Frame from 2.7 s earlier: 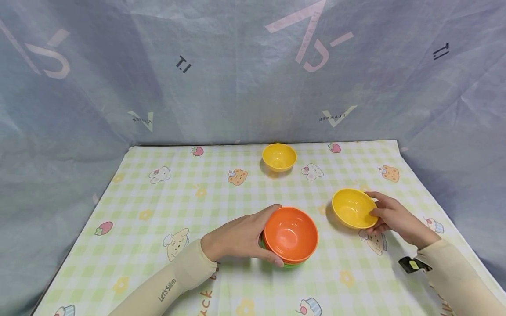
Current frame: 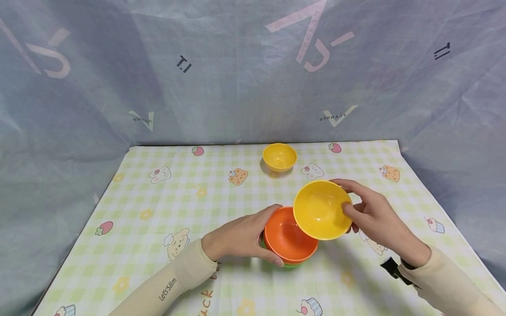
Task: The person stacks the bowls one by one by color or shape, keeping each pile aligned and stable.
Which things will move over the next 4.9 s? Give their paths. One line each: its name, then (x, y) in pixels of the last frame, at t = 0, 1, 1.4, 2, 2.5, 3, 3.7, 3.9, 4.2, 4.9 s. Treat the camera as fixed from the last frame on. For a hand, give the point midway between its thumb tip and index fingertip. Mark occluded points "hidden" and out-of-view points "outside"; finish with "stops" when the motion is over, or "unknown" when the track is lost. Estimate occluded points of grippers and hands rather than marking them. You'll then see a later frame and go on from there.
yellow plastic bowl: (323, 210) (302, 215) (299, 218) (295, 227) (294, 228) (293, 228) stops
right hand: (337, 195) (315, 199) (313, 203) (309, 210) (307, 211) (303, 210) stops

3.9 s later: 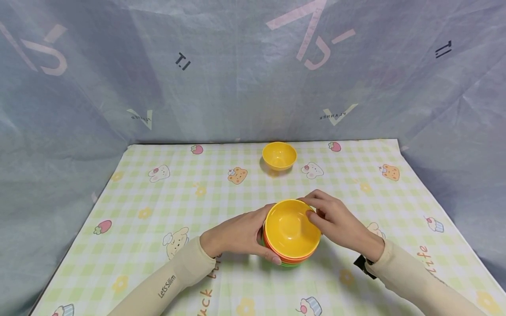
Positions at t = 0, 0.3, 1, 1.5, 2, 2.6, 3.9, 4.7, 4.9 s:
right hand: (302, 210) (301, 210) (300, 211) (298, 212) (301, 204) (310, 168) (295, 158) stops

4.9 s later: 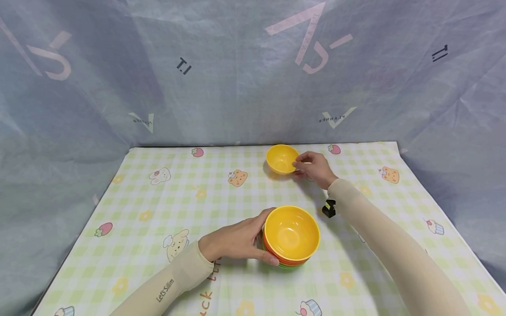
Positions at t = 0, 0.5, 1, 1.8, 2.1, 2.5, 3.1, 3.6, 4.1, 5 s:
yellow plastic bowl: (282, 159) (285, 161) (291, 162) (304, 167) (305, 170) (308, 172) (310, 178) (304, 189) (299, 201) (296, 213)
right hand: (296, 163) (300, 163) (306, 159) (320, 161) (321, 163) (325, 165) (327, 169) (322, 178) (315, 187) (314, 198)

